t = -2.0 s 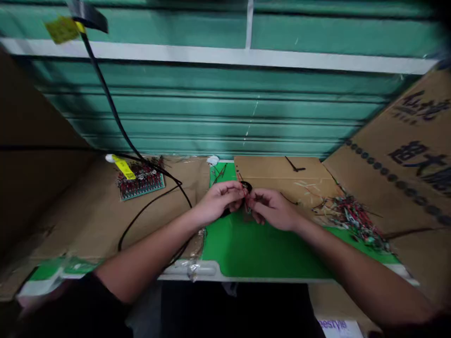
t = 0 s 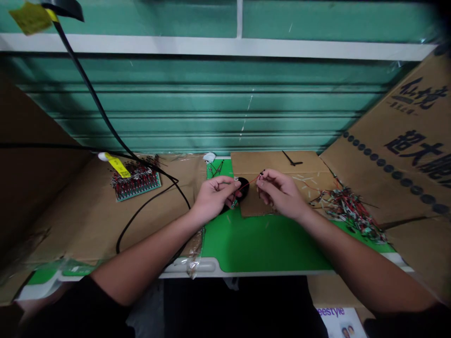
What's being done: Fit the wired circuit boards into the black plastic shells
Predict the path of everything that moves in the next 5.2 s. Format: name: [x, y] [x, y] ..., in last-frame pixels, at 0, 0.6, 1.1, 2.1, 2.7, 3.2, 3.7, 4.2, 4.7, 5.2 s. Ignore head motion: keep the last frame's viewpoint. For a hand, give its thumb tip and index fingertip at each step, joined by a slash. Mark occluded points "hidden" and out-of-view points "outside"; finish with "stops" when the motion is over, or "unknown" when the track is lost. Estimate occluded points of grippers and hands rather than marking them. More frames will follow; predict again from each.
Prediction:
left hand: [245, 183]/[238, 186] [242, 183]/[239, 181] [249, 190]/[245, 188] [245, 186]/[243, 186] [240, 184]/[239, 183] [243, 187]/[242, 185] [242, 184]/[241, 184] [245, 189]/[243, 188] [243, 186]/[243, 186] [239, 192]/[229, 177]
right hand: [254, 179]/[262, 188] [262, 177]/[265, 183] [238, 202]/[240, 195] [245, 189]/[248, 186] [247, 189]/[246, 190] [249, 188]/[250, 187] [251, 184]/[246, 183] [252, 183]/[251, 185] [244, 197]/[245, 183] [251, 185]/[251, 177]

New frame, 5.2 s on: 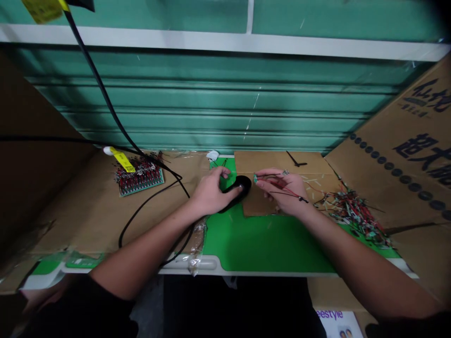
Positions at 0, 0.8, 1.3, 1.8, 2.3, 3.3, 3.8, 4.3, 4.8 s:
small circuit board with wires: [257, 180] [250, 186] [250, 187] [250, 188] [250, 187] [252, 194] [253, 193] [252, 192] [241, 180]
left hand: [242, 191]/[233, 175] [248, 193]/[243, 186] [246, 205]/[250, 184] [246, 207]/[252, 184] [246, 208]/[252, 183] [243, 210]/[254, 180] [243, 210]/[253, 178] [242, 207]/[250, 180] [235, 174]/[239, 181]
right hand: [256, 183]/[256, 176] [251, 191]/[247, 185] [251, 192]/[248, 186] [251, 192]/[247, 187] [252, 193]/[247, 188] [249, 195]/[249, 191] [251, 191]/[253, 196] [250, 191]/[249, 194] [248, 210]/[248, 192]

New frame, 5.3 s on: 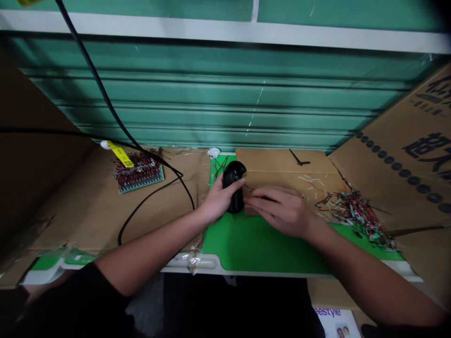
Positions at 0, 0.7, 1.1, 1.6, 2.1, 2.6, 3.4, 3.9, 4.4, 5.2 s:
black plastic shell: [234, 186] [244, 202] [245, 205] [243, 204] [244, 206] [244, 206] [244, 206] [243, 203] [243, 200] [241, 197]
small circuit board with wires: [244, 184] [255, 191] [256, 188] [256, 191] [256, 193] [255, 190] [255, 189] [253, 190] [250, 189] [247, 186]
left hand: [247, 179]/[239, 176] [249, 201]/[257, 182] [253, 189]/[258, 182] [252, 194]/[255, 189] [253, 194]/[257, 187] [252, 190]/[258, 186] [252, 188]/[259, 187] [251, 186]/[249, 194] [248, 185]/[246, 192] [244, 185]/[243, 190]
right hand: [255, 204]/[246, 203] [255, 191]/[253, 188] [255, 186]/[256, 185] [258, 188]/[255, 190] [258, 190]/[255, 192] [258, 189]/[252, 185] [258, 186]/[253, 185] [258, 192]/[256, 189] [258, 188]/[255, 186] [255, 195]/[245, 185]

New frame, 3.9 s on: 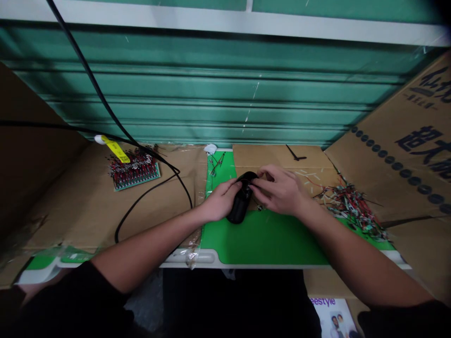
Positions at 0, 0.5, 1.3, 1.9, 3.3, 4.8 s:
small circuit board with wires: [249, 186] [247, 184] [244, 182] [240, 180] [245, 180] [252, 184]
left hand: [247, 182]/[246, 190] [245, 180]/[243, 187] [241, 180]/[240, 186] [236, 178]/[235, 184] [246, 183]/[245, 181] [249, 181]/[245, 194]
right hand: [255, 187]/[252, 184] [255, 183]/[252, 181] [251, 190]/[242, 181] [257, 195]/[245, 184] [255, 180]/[249, 173] [253, 184]/[249, 177]

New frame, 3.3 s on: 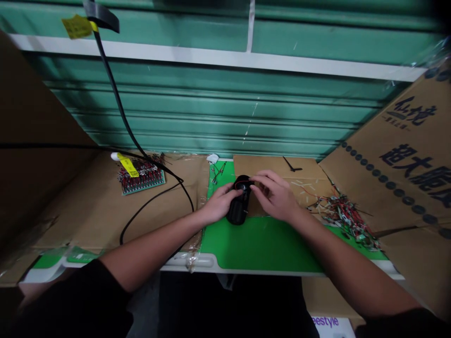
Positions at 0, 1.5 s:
left hand: [246, 190]/[245, 189] [248, 189]/[244, 201]

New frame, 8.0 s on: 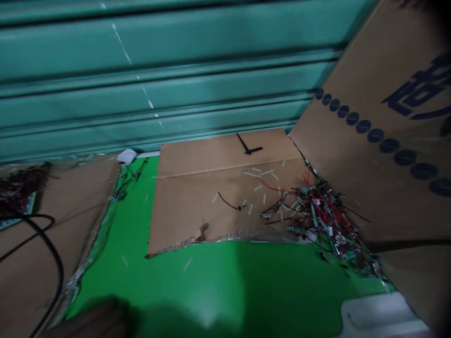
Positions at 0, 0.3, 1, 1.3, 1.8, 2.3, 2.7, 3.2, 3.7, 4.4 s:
black plastic shell: hidden hidden hidden [180, 177] [178, 167] [142, 187] stops
black plastic shell: hidden hidden hidden [124, 265] [122, 250] outside outside stops
small circuit board with wires: [127, 184] [127, 184] [127, 184] [127, 184] [130, 188] [110, 193] [120, 204] [118, 207] [114, 213] [121, 205]

